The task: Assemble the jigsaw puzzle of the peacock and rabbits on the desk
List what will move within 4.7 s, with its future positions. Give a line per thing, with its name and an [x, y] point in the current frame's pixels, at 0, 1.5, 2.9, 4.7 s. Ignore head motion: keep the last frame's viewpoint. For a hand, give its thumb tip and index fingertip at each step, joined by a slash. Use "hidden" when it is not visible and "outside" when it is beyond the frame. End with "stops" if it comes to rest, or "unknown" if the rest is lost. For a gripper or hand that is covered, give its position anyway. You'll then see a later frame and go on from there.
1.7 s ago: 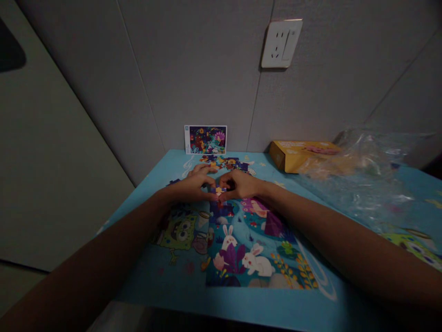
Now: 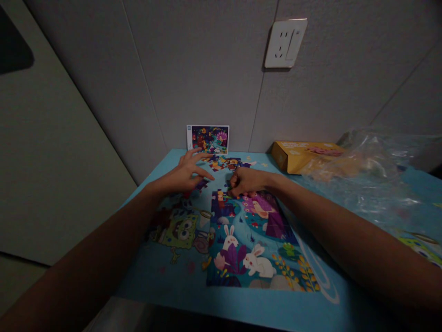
purple and red puzzle piece: hidden [217, 172] [178, 186] hidden
left hand: [202, 178]/[212, 182] [215, 173]/[220, 165] [184, 184]/[184, 181] [181, 179]/[181, 177]
right hand: [232, 196]/[238, 196] [221, 176]/[226, 179] [234, 164]/[235, 165] [236, 174]/[228, 164]

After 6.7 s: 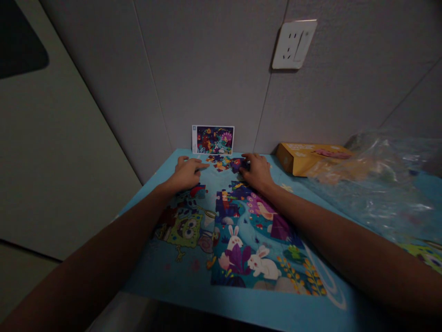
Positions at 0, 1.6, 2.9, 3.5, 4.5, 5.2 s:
dark purple puzzle piece: [244, 164] [249, 153] [247, 167] hidden hidden hidden
indigo puzzle piece: hidden [193, 171] [205, 163] [211, 168] [201, 173] hidden
left hand: [200, 174]/[210, 163] [193, 168]/[191, 168] [200, 160]/[208, 154] [210, 163]/[210, 162] [210, 175]/[212, 154] [218, 173]/[223, 164]
right hand: [242, 168]/[242, 156] [250, 152]/[255, 148] [252, 163]/[249, 159] [247, 162]/[248, 161] [249, 162]/[251, 155] [230, 168]/[232, 161]

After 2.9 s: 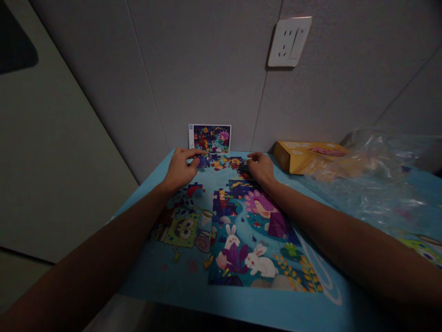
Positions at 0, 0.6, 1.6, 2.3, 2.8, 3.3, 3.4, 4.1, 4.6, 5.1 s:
blue puzzle piece: hidden hidden hidden [222, 169] [214, 166] [205, 161] [202, 159] [198, 163] [216, 173] [223, 174]
indigo puzzle piece: [202, 162] [208, 168] [198, 172] hidden hidden hidden hidden hidden hidden hidden
left hand: [197, 159]/[205, 154] [207, 162]/[207, 162] [207, 174]/[209, 153] [215, 172]/[220, 163] [211, 165]/[209, 161] [201, 160]/[198, 156] [200, 159]/[196, 156] [190, 162]/[193, 156] [214, 166]/[216, 163] [218, 176]/[217, 178]
right hand: [249, 161]/[247, 157] [244, 161]/[245, 159] [246, 161]/[248, 153] [227, 167]/[229, 160] [247, 155]/[249, 150] [237, 160]/[237, 152] [231, 165]/[231, 156] [240, 164]/[241, 159] [220, 174]/[223, 177] [225, 168]/[226, 172]

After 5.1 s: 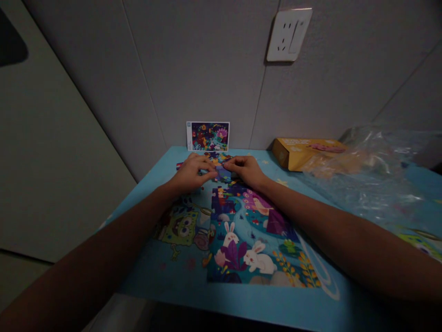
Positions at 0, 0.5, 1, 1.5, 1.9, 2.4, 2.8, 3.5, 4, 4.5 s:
assembled peacock and rabbit puzzle section: [256, 233] [256, 233] [256, 233] [256, 233] [256, 233] [256, 233] [256, 233] [256, 233] [255, 235] [262, 239]
blue puzzle piece: [222, 172] [220, 167] [219, 174] [218, 177] [218, 180] [218, 181] [219, 182] [223, 182] stops
left hand: [217, 174]/[215, 176] [214, 167]/[218, 157] [211, 175]/[213, 173] [210, 181]/[210, 178] [211, 182]/[210, 180] [215, 186]/[210, 182] [215, 185]/[215, 181] [199, 167]/[203, 161] [201, 170]/[203, 165] [197, 169]/[201, 165]
right hand: [223, 166]/[224, 169] [222, 173]/[224, 173] [223, 168]/[230, 175] [221, 172]/[233, 178] [222, 174]/[232, 179] [220, 180]/[226, 177] [221, 180]/[225, 167] [230, 171]/[224, 169] [215, 206]/[212, 196] [222, 211]/[215, 199]

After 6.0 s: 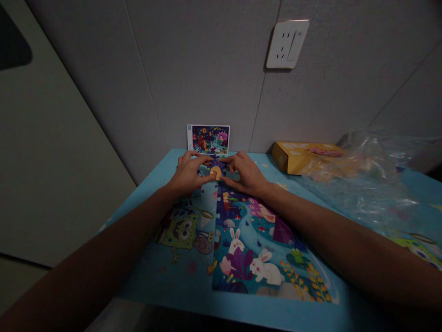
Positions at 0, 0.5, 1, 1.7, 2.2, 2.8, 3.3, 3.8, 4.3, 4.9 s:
yellow moon puzzle piece: [216, 172] [217, 172] [212, 168] [207, 166] [205, 165] [212, 169] [204, 171] [196, 174] hidden hidden
left hand: [214, 175]/[213, 161] [214, 176]/[213, 164] [212, 172]/[206, 163] [209, 169]/[199, 160] [207, 169]/[197, 160] [212, 172]/[204, 161] [203, 171]/[201, 157] [192, 173]/[195, 167] [203, 179]/[198, 170] [206, 177]/[210, 166]
right hand: [224, 179]/[227, 175] [224, 178]/[225, 173] [253, 164]/[249, 150] [231, 169]/[233, 166] [239, 162]/[244, 157] [230, 168]/[226, 160] [236, 165]/[230, 166] [241, 167]/[235, 165] [242, 165]/[235, 164] [237, 164]/[234, 156]

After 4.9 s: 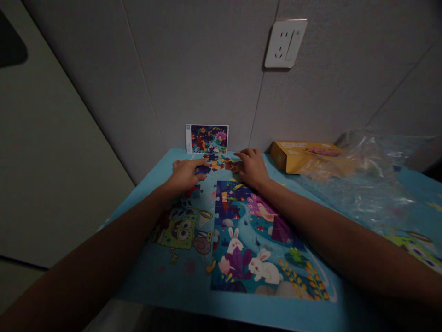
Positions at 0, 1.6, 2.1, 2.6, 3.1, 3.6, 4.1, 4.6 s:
purple flowered puzzle piece: hidden [188, 173] [187, 173] [192, 171] [216, 173] stops
left hand: [205, 177]/[209, 166] [194, 156]/[195, 159] [188, 165]/[176, 164] [196, 173]/[185, 172] [213, 179]/[209, 166] stops
right hand: [236, 163]/[233, 156] [234, 163]/[239, 169] [234, 165]/[244, 164] [231, 165]/[235, 167] [215, 184]/[215, 163] [215, 184]/[215, 167] stops

